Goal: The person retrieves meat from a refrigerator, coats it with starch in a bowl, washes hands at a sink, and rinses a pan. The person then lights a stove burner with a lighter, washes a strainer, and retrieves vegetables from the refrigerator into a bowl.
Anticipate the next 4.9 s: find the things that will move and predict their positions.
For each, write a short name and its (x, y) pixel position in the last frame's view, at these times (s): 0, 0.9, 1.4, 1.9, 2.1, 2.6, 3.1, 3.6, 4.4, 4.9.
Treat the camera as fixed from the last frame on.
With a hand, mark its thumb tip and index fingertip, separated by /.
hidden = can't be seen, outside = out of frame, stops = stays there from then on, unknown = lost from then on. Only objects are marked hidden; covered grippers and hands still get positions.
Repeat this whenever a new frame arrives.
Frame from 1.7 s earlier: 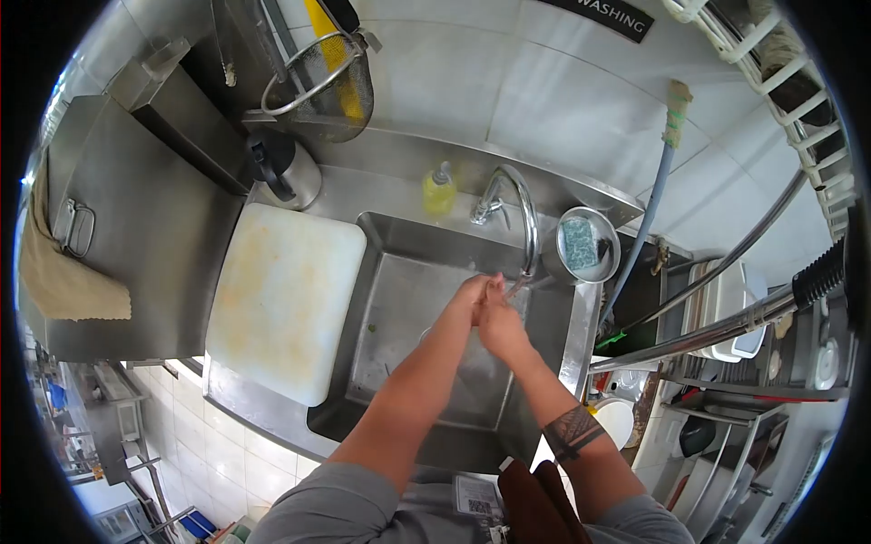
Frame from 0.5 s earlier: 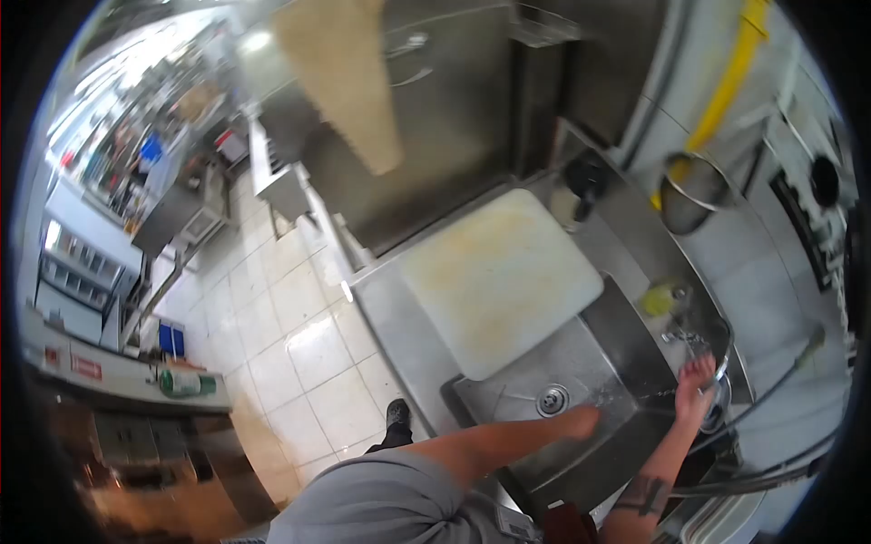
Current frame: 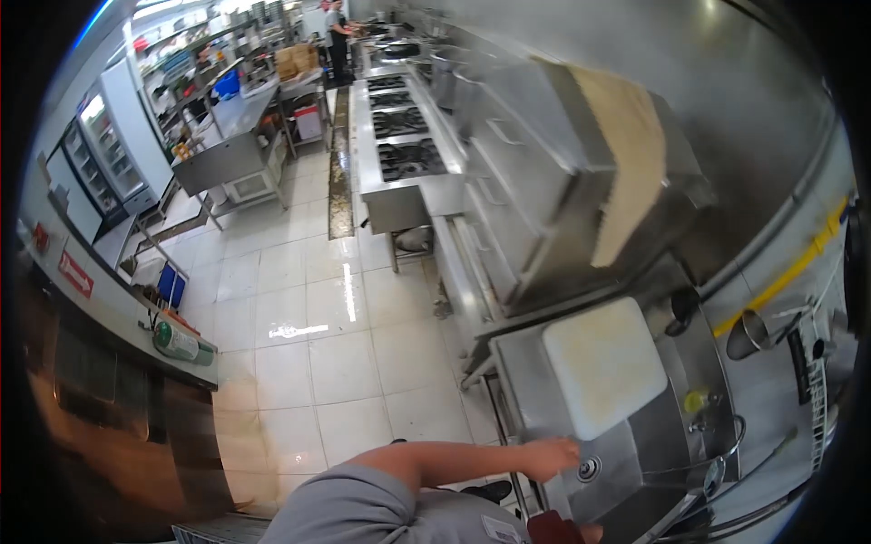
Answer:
stained metal frying pan: hidden hidden hidden hidden hidden hidden hidden (364, 138) (334, 114) (393, 125)
left hand: (553, 470)/(569, 466) (263, 363)/(258, 368) (251, 343)/(253, 350) (214, 195)/(214, 198) (217, 229)/(215, 232) (236, 178)/(234, 182) (252, 157)/(247, 164) (259, 150)/(256, 156) (252, 167)/(252, 170) (242, 171)/(242, 174)
right hand: (582, 525)/(584, 527) (413, 332)/(409, 324) (266, 83)/(268, 74) (314, 166)/(317, 168) (323, 179)/(329, 183) (326, 133)/(328, 136) (354, 134)/(360, 142) (350, 143)/(351, 144) (307, 131)/(312, 133) (354, 150)/(353, 151)

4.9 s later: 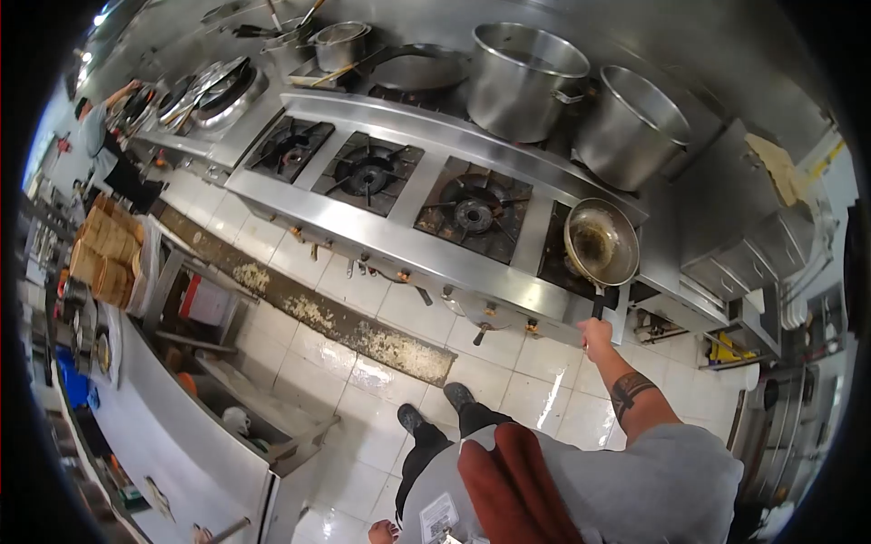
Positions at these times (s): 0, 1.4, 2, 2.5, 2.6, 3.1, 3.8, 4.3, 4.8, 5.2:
stained metal frying pan: (602, 245) (330, 393) (345, 365) (323, 267) (324, 256) hidden hidden hidden hidden hidden
gray speckled nonstick pan: hidden hidden (336, 255) (259, 287) (253, 292) (245, 289) (288, 348) (327, 406) (641, 365) (741, 372)
left hand: (385, 514)/(389, 513) (370, 421)/(371, 429) (358, 401)/(357, 407) (337, 313)/(334, 314) (340, 295)/(336, 295) (330, 340)/(329, 339) (333, 427)/(328, 404) (380, 470)/(382, 460) (478, 501)/(470, 497) (603, 434)/(602, 427)
right hand: (584, 323)/(585, 325) (360, 294)/(365, 285) (332, 266)/(335, 264) (307, 299)/(306, 297) (303, 300)/(302, 297) (305, 292)/(305, 287) (413, 418)/(420, 409) (468, 460)/(475, 447) (669, 443)/(673, 438) (722, 431)/(722, 432)

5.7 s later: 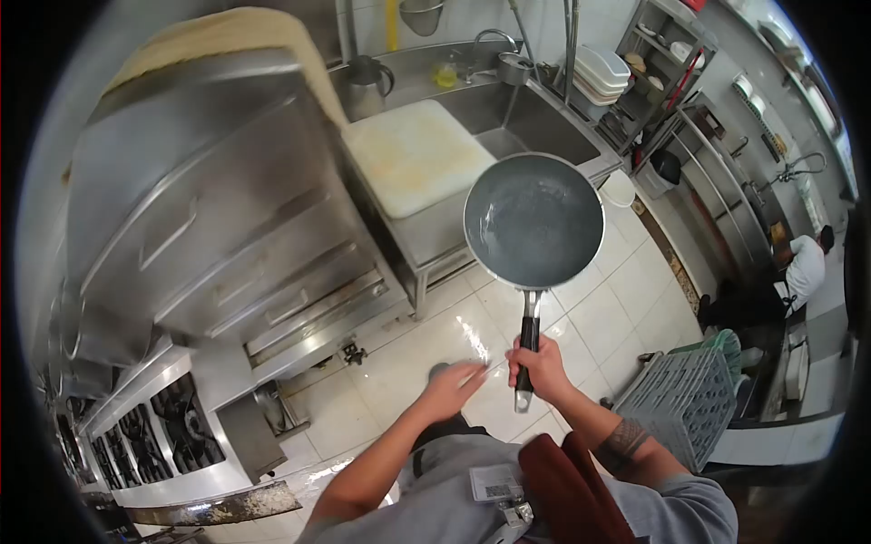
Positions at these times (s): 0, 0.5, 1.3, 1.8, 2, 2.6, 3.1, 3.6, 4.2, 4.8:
gray speckled nonstick pan: (533, 222) (546, 125) (505, 114) (522, 109) (517, 112) (518, 117) (515, 111) (529, 116) (495, 403) outside
left hand: (481, 375)/(483, 370) (560, 168)/(555, 175) (538, 135)/(533, 145) (548, 130)/(541, 140) (545, 134)/(537, 143) (541, 142)/(530, 148) (537, 130)/(544, 133) (563, 142)/(571, 147) (604, 394)/(607, 403) (486, 516)/(503, 520)
right hand: (509, 356)/(515, 355) (578, 122)/(574, 120) (499, 93)/(492, 91) (508, 119)/(499, 118) (527, 117)/(526, 121) (498, 119)/(496, 121) (479, 72)/(478, 73) (524, 98)/(520, 100) (556, 171)/(557, 170) (472, 472)/(468, 468)

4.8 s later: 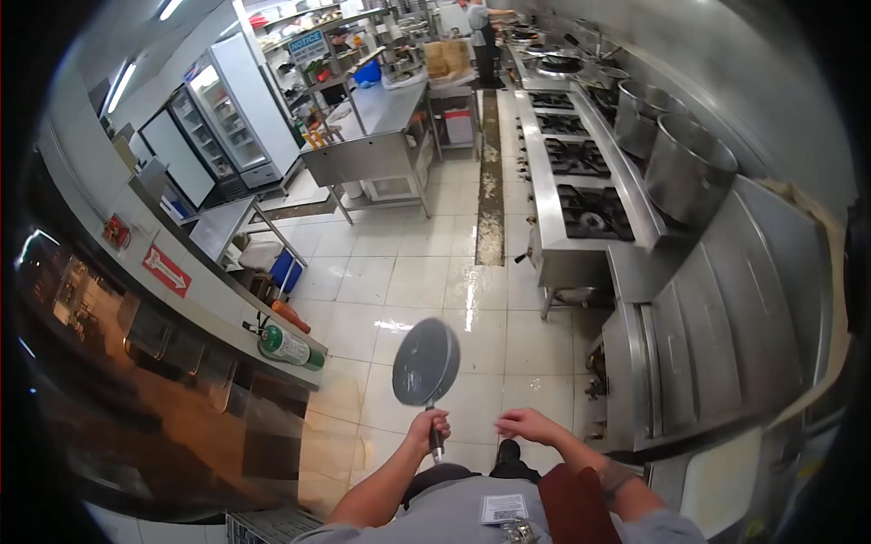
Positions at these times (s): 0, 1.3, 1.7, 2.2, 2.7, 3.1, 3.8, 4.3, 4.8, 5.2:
gray speckled nonstick pan: (426, 362) (601, 208) (594, 192) stops
red and yellow utility lighter: hidden hidden (324, 74) (324, 74) (315, 79) (368, 171) (545, 208) (536, 204) (555, 192) (554, 192)
left hand: (446, 410)/(432, 417) (347, 301)/(347, 308) (357, 258)/(356, 265) (327, 88)/(324, 88) (312, 79)/(309, 77) (363, 168)/(367, 170) (499, 198)/(502, 197) (533, 199)/(531, 201) (529, 189)/(530, 195) (529, 186)/(528, 192)
right hand: (502, 428)/(501, 427) (560, 211)/(571, 212) (465, 96)/(463, 100) (460, 176)/(463, 181) (446, 151)/(448, 155) (427, 149)/(432, 150) (538, 208)/(541, 210) (529, 200)/(539, 206) (559, 190)/(555, 194) (559, 191)/(554, 194)

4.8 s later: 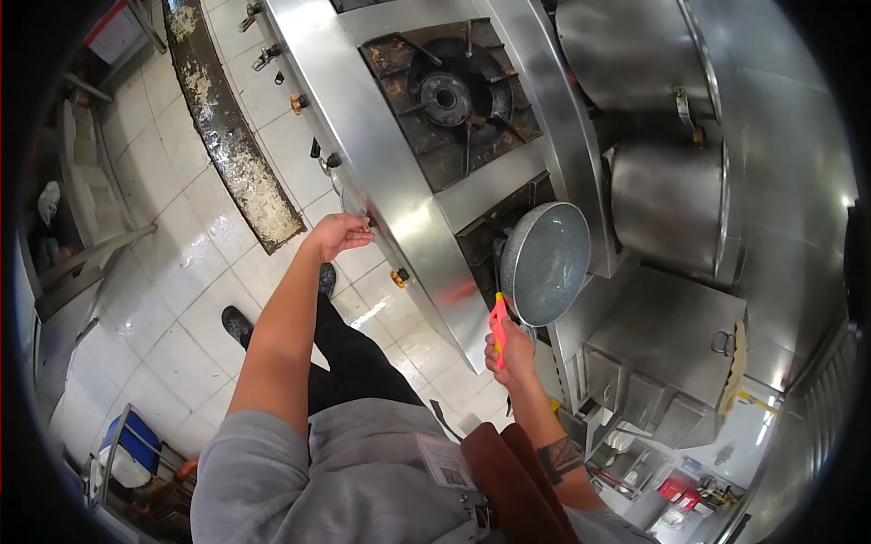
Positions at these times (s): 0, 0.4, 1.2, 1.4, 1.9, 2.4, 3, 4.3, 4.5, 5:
red and yellow utility lighter: (498, 326) (493, 322) (526, 405) (538, 394) (530, 387) (246, 375) hidden hidden hidden hidden
left hand: (366, 218)/(368, 224) (366, 217)/(366, 225) (370, 224)/(366, 224) (371, 228)/(365, 222) (366, 235)/(352, 226) (204, 415)/(203, 420) (188, 505)/(189, 501) unknown
right hand: (506, 319)/(496, 323) (502, 312)/(490, 319) (509, 408)/(531, 399) (518, 404)/(539, 395) (512, 396)/(535, 386) (259, 392)/(243, 365) unknown

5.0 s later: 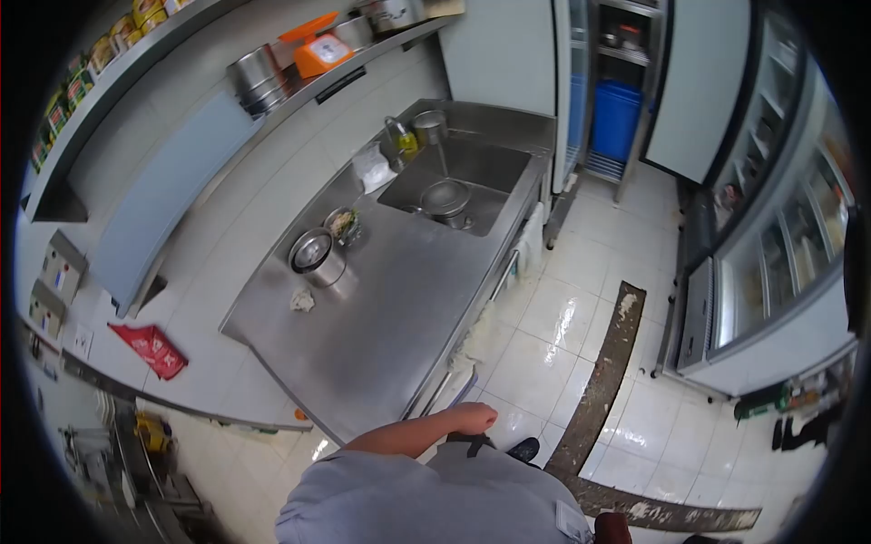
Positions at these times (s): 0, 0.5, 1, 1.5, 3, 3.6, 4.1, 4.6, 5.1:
small stainless steel bowl: hidden (417, 214) (417, 214) (417, 214) (416, 173) (413, 174) (421, 188) (445, 172) hidden
left hand: (492, 421)/(489, 422) (519, 351)/(517, 352) (521, 310)/(518, 313) (551, 210)/(549, 212) (408, 158)/(407, 164) (399, 172)/(408, 175) (409, 182)/(406, 185) (439, 170)/(437, 160) unknown
right hand: (602, 505)/(597, 508) (707, 399)/(704, 399) (660, 391)/(655, 396) (674, 328)/(672, 333) (434, 144)/(431, 144) (416, 152)/(415, 156) (417, 161)/(415, 162) (446, 151)/(445, 152) unknown

